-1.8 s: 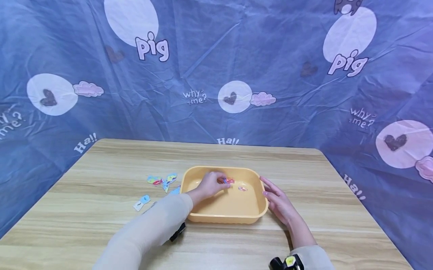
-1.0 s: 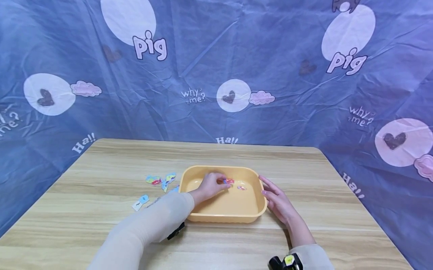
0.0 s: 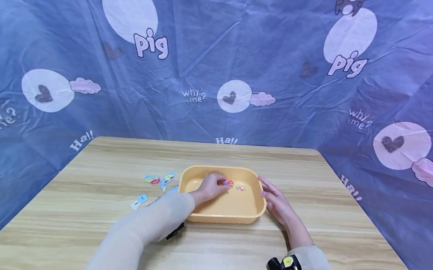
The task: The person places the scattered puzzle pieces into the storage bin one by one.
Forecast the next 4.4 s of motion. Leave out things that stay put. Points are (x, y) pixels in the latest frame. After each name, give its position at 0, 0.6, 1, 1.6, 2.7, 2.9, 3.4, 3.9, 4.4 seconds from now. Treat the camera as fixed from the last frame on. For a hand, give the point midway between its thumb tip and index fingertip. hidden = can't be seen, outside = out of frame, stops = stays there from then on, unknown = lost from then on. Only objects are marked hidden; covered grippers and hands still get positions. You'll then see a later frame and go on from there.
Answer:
left hand: (233, 187) (232, 188) (231, 190) (232, 177) (201, 167) (194, 170) (173, 174) (163, 186) (165, 199)

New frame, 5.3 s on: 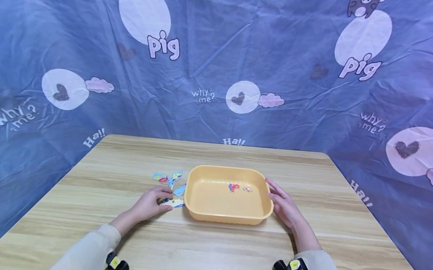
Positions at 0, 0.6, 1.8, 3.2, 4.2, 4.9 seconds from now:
long cream and blue puzzle piece: (173, 202) (173, 202) (171, 194) (174, 179) (195, 172) (210, 175)
left hand: (176, 205) (176, 205) (172, 198) (175, 182) (197, 175) (211, 177)

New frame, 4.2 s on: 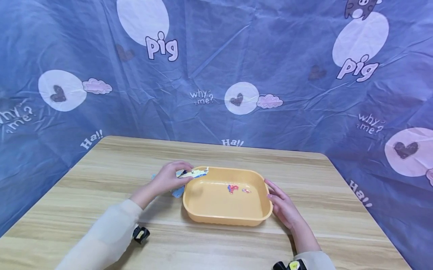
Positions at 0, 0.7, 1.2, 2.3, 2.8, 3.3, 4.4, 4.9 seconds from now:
long cream and blue puzzle piece: (194, 173) (208, 176) (215, 179) (220, 183) (219, 186) (220, 186) (216, 188) (215, 191)
left hand: (196, 177) (210, 178) (217, 180) (219, 185) (217, 189) (218, 188) (214, 191) (213, 189)

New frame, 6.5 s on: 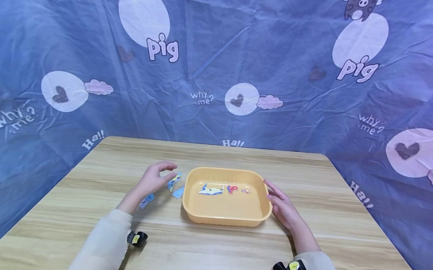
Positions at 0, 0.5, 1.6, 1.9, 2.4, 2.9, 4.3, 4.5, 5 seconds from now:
white and light blue puzzle piece: (146, 201) (146, 201) (146, 201) (146, 200) (146, 200) (148, 198) (181, 160) (190, 159) (207, 160)
left hand: (179, 172) (158, 186) (144, 205) (144, 207) (144, 206) (145, 202) (179, 164) (188, 161) (205, 162)

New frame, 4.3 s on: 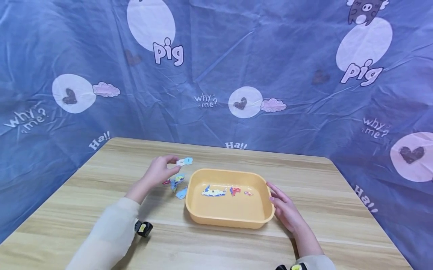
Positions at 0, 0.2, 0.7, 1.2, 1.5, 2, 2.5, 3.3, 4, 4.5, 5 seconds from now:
white and light blue puzzle piece: (184, 161) (193, 160) (210, 161) (224, 163) (229, 165) (237, 169) (242, 173) (248, 184) (250, 191) (252, 197) (252, 199)
left hand: (183, 164) (191, 162) (208, 163) (223, 166) (228, 169) (237, 173) (242, 177) (248, 186) (251, 193) (253, 200) (254, 202)

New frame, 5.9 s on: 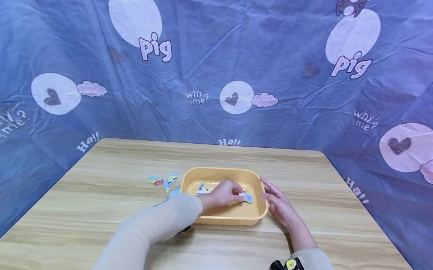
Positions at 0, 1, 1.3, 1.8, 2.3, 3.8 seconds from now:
left hand: (249, 199) (241, 178) (229, 167) (198, 157) (169, 163) (155, 180)

